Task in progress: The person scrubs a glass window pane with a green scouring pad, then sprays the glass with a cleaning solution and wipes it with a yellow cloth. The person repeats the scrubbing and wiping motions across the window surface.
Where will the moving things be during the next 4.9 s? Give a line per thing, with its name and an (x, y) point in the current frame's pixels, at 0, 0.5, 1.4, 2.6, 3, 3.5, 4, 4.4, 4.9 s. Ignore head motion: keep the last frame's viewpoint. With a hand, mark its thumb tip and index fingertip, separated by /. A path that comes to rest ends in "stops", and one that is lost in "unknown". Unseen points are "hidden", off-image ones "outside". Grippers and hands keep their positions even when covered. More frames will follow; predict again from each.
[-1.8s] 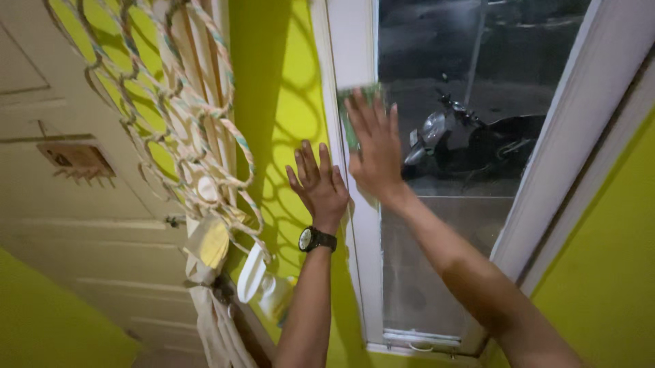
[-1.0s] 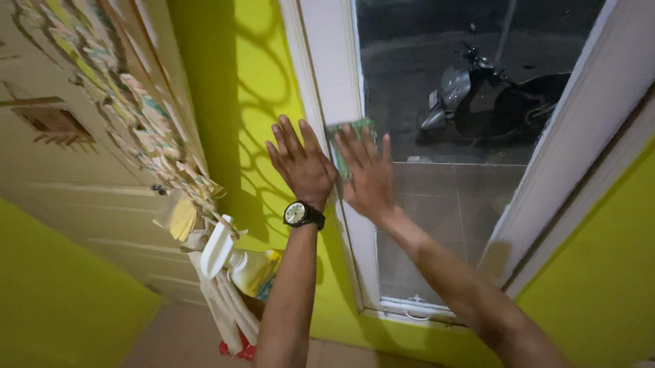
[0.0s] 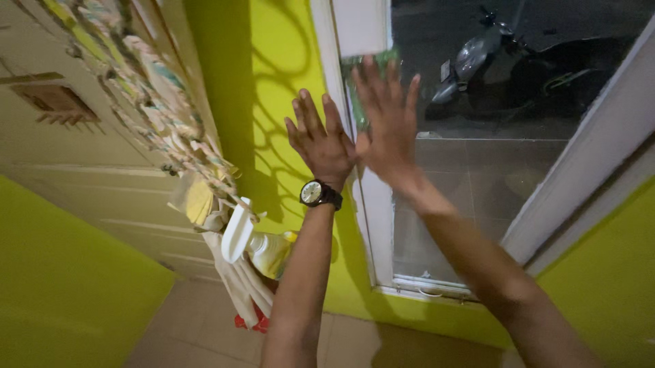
green scouring pad: (370, 88) (373, 125) (372, 91) (383, 118) (382, 95) (357, 173) (301, 264) (218, 263) (196, 224)
left hand: (339, 123)/(325, 94) (334, 127)/(329, 97) (336, 125)/(320, 98) (337, 127)/(324, 102) (339, 130)/(325, 104) (346, 175)/(347, 161) (302, 262)/(313, 262) (235, 251)/(248, 251) (194, 207)/(198, 185)
right hand: (371, 117)/(358, 70) (373, 156)/(362, 111) (370, 115)/(361, 71) (377, 145)/(373, 99) (375, 126)/(372, 76) (360, 184)/(358, 156) (311, 281)/(305, 245) (224, 304)/(226, 255) (215, 238)/(234, 210)

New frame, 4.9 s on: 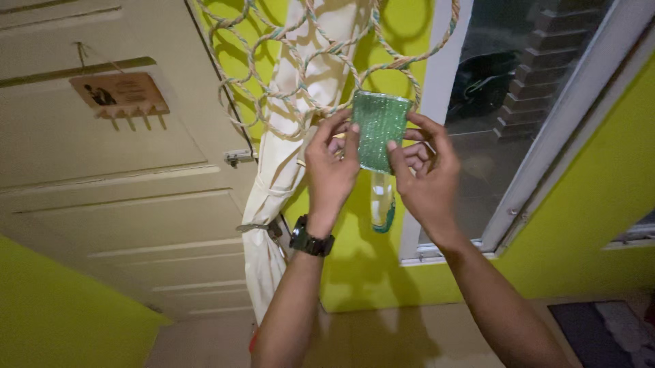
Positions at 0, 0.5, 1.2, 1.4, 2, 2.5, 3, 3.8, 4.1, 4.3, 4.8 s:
green scouring pad: (380, 131) (391, 108) (389, 105) (386, 99) (390, 90) (391, 96) (389, 104) (400, 97) stops
spray bottle with white trigger head: (382, 199) (382, 199) (382, 199) (382, 199) (382, 199) (382, 199) (382, 199) (385, 190) (387, 192) (389, 189) (400, 185)
left hand: (355, 129)/(350, 111) (385, 104)/(378, 85) (382, 105)/(371, 84) (387, 109)/(361, 80) (393, 102)/(360, 75) (392, 104)/(352, 84) (386, 111)/(348, 86) (362, 123)/(333, 96) (363, 132)/(338, 100) (363, 148)/(346, 123) (383, 177)/(381, 174)
right hand: (390, 146)/(409, 115) (396, 133)/(405, 104) (390, 136)/(400, 105) (393, 137)/(404, 107) (395, 132)/(410, 123) (403, 167)/(419, 153) (397, 179)/(413, 163) (362, 199)/(397, 168) (360, 204)/(393, 170) (372, 196)/(390, 174) (384, 193)/(400, 175)

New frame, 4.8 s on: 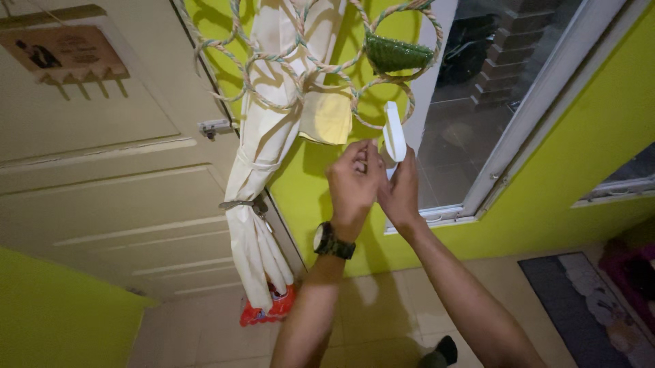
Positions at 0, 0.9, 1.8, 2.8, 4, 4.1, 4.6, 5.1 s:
spray bottle with white trigger head: (392, 153) (394, 153) (465, 173) outside outside outside outside outside
left hand: (376, 144)/(373, 143) (371, 130)/(372, 134) (416, 141)/(412, 142) (543, 15)/outside (474, 4)/outside (472, 5)/outside (466, 5)/outside outside
right hand: (376, 163)/(392, 143) (380, 158)/(396, 141) (459, 151)/(470, 138) outside outside outside outside outside

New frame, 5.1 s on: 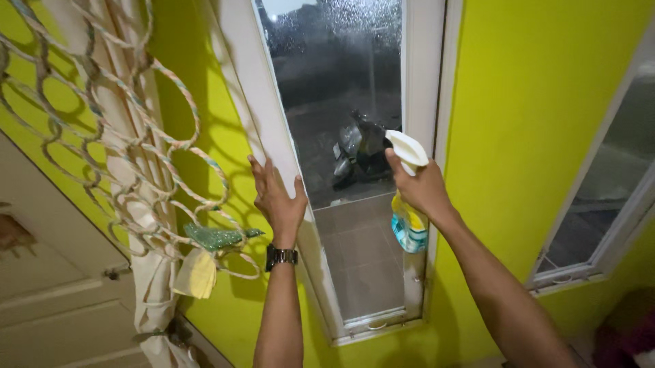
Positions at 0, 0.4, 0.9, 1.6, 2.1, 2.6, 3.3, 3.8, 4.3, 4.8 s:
spray bottle with white trigger head: (409, 199) (428, 227) (432, 276) (435, 313) outside outside outside (264, 345) (239, 332) (229, 329)
left hand: (298, 179)/(266, 157) (303, 194)/(273, 176) (322, 234)/(297, 219) (324, 266)/(306, 251) (329, 317)/(320, 297) (313, 338)/(307, 321) (279, 335)/(278, 316) (245, 291)/(253, 273) stops
right hand: (387, 153)/(393, 148) (412, 185)/(415, 188) (406, 235)/(407, 233) (414, 277)/(416, 277) (395, 326)/(401, 326) (399, 342)/(405, 344) (354, 340)/(367, 325) (275, 327)/(300, 310) (253, 307)/(275, 296) (245, 302)/(268, 294)

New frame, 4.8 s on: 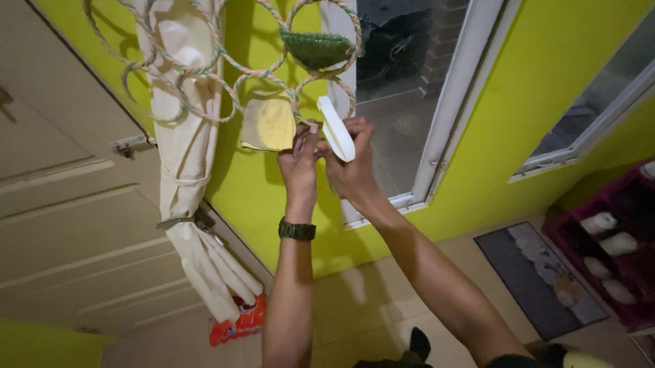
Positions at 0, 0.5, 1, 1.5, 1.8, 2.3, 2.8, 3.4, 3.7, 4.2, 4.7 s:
spray bottle with white trigger head: (336, 143) (337, 149) (327, 154) (316, 156) (313, 156) (311, 161) (306, 161) (311, 151) stops
yellow cloth: (268, 124) (268, 124) (263, 126) (252, 133) (248, 136) (238, 123) (255, 148) (342, 167) (414, 127) (503, 55) outside
left hand: (312, 131)/(313, 125) (313, 136)/(313, 127) (269, 139)/(270, 132) (267, 148)/(260, 139) (257, 152)/(256, 143) (251, 136)/(244, 125) (271, 176)/(262, 173) (346, 198)/(333, 183) (413, 154)/(405, 144) (469, 48)/(458, 51) outside
right hand: (319, 141)/(344, 131) (323, 142)/(348, 131) (313, 152)/(342, 137) (301, 156)/(330, 141) (298, 158)/(326, 139) (296, 160)/(324, 144) (295, 164)/(323, 146) (353, 161)/(382, 140) (400, 157)/(426, 135) (485, 71)/(498, 46) outside

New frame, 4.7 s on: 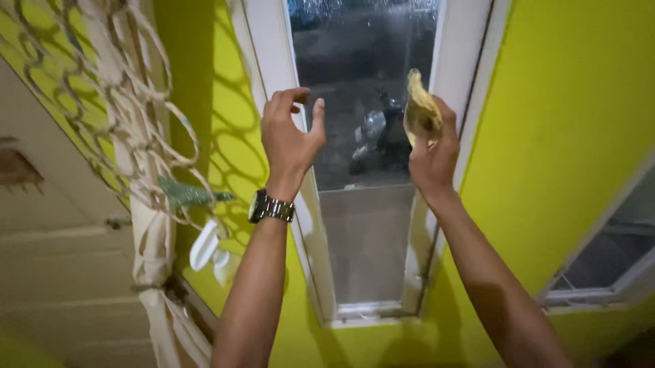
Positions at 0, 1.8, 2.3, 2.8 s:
yellow cloth: (421, 114) outside outside hidden
left hand: (321, 102)/(308, 94) (239, 11)/outside (243, 24)/outside (243, 20)/outside
right hand: (421, 121)/(431, 97) outside outside unknown

